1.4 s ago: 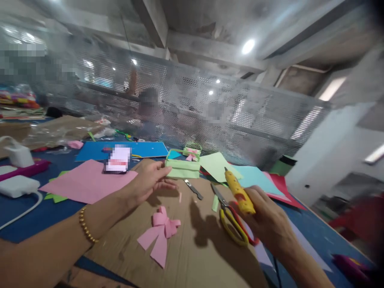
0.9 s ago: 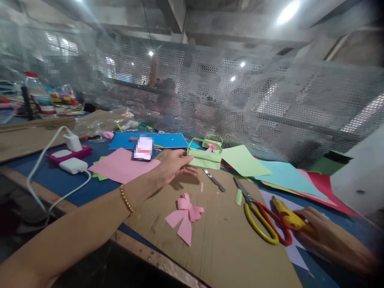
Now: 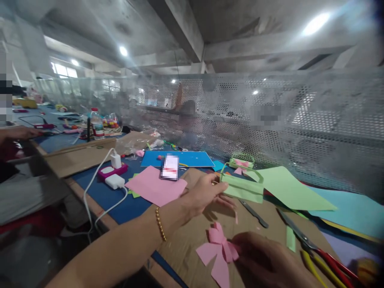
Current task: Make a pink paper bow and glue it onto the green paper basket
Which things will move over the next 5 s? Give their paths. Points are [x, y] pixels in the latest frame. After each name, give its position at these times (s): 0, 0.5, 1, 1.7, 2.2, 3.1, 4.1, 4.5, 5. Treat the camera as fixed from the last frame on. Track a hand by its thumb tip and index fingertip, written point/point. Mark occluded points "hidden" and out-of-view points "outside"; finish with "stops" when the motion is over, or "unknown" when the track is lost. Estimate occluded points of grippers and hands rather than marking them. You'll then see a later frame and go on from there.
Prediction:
green paper basket: [242, 189] [239, 193] [256, 209] [262, 216] [262, 218] [262, 219] [259, 219] [263, 218] [265, 221]
pink paper bow: [218, 248] [242, 240] [261, 226] [264, 223] [266, 225] [270, 230] [259, 241] [266, 233] [266, 232]
left hand: [230, 185]/[229, 183] [230, 188]/[228, 188] [244, 202]/[242, 206] [252, 208]/[248, 216] [252, 210]/[247, 217] [251, 210]/[246, 216] [251, 211]/[247, 217] [250, 212]/[244, 217] [254, 216]/[247, 222]
right hand: [239, 254]/[232, 252] [266, 246]/[257, 244] [289, 234]/[274, 223] [292, 233]/[279, 222] [293, 233]/[280, 223] [296, 231]/[280, 211] [277, 245]/[262, 236] [286, 233]/[283, 238] [284, 232]/[290, 244]

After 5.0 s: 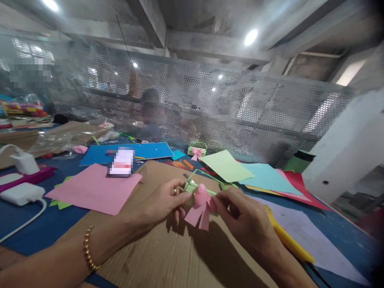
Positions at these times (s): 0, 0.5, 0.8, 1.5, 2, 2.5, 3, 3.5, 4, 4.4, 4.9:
pink paper bow: [202, 205] [201, 205] [201, 206] [201, 205] [201, 205] [202, 206] [202, 206] [201, 205] [201, 200] [198, 194] [198, 198]
left hand: [195, 193]/[192, 199] [197, 192]/[193, 197] [196, 194]/[192, 199] [195, 195]/[192, 201] [196, 194]/[192, 200] [199, 193]/[193, 199] [197, 195]/[192, 201] [196, 195]/[193, 201] [192, 188]/[191, 192] [191, 182]/[190, 184] [192, 189]/[191, 189]
right hand: [217, 200]/[219, 209] [216, 200]/[218, 208] [217, 200]/[219, 209] [217, 201]/[219, 209] [216, 200]/[220, 208] [217, 200]/[220, 209] [216, 200]/[220, 209] [216, 200]/[218, 201] [235, 188]/[235, 195] [219, 197]/[214, 194] [216, 196]/[218, 209]

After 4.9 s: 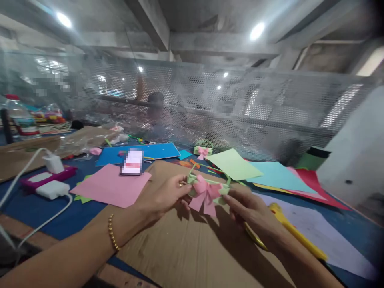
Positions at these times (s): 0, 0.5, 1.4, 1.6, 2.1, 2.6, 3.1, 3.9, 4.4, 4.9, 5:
green paper basket: [208, 188] [209, 189] [207, 192] [207, 192] [207, 189] [198, 183] [197, 179] hidden hidden hidden hidden
pink paper bow: [205, 194] [206, 196] [205, 198] [204, 198] [205, 195] [197, 188] [197, 183] hidden hidden hidden hidden
left hand: [200, 185]/[198, 186] [199, 185]/[198, 189] [193, 193]/[195, 194] [194, 193]/[195, 193] [193, 193]/[194, 191] [188, 179]/[187, 182] [187, 177]/[187, 177] unknown
right hand: [222, 193]/[225, 205] [222, 195]/[228, 208] [217, 196]/[218, 205] [217, 197]/[220, 207] [220, 195]/[217, 201] [222, 192]/[221, 195] [217, 198]/[217, 198] [219, 204]/[216, 209] [220, 204]/[217, 210] [219, 208]/[216, 210] [219, 209]/[216, 210]

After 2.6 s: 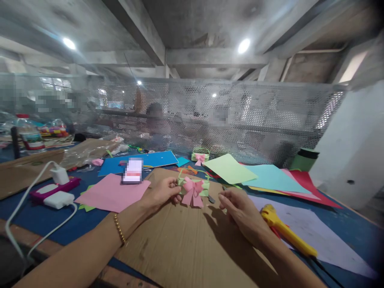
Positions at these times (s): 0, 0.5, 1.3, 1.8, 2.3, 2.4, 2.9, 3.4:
green paper basket: [194, 187] [194, 184] hidden hidden hidden hidden [202, 158] [201, 158]
pink paper bow: [193, 192] [193, 188] hidden hidden hidden hidden [200, 161] [200, 161]
right hand: [217, 195]/[217, 198] [213, 201]/[213, 201] [215, 207]/[212, 212] [215, 206]/[213, 213] [215, 210]/[213, 213] [215, 211]/[212, 213] [216, 208]/[213, 213] [218, 205]/[215, 213]

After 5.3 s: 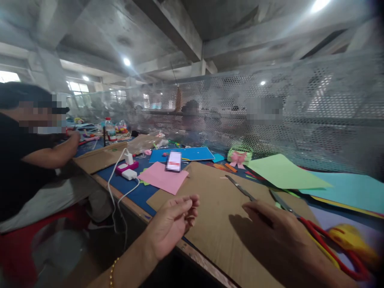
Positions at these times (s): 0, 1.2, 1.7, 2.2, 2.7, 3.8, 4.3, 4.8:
left hand: [195, 204]/[196, 199] [235, 214]/[236, 209] [234, 218]/[236, 213] [208, 196]/[210, 198] [204, 194]/[200, 202] [224, 206]/[223, 209] [228, 210]/[229, 212] [223, 207]/[223, 210]
right hand: [247, 211]/[244, 217] [250, 219]/[242, 216] [250, 209]/[251, 219] [220, 269]/[213, 244] [204, 254]/[195, 252] [233, 215]/[227, 220] [236, 214]/[234, 230] [240, 210]/[239, 223]

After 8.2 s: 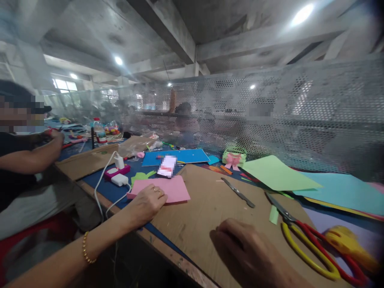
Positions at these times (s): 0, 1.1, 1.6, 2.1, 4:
pink paper sheet: [161, 190] [151, 196] stops
light green paper sheet: [277, 174] hidden [243, 219] [223, 254] [235, 251]
left hand: [161, 201]/[165, 204] [236, 253]/[225, 248] [226, 228]/[240, 211] [196, 266]/[224, 276] [190, 253]/[202, 251]

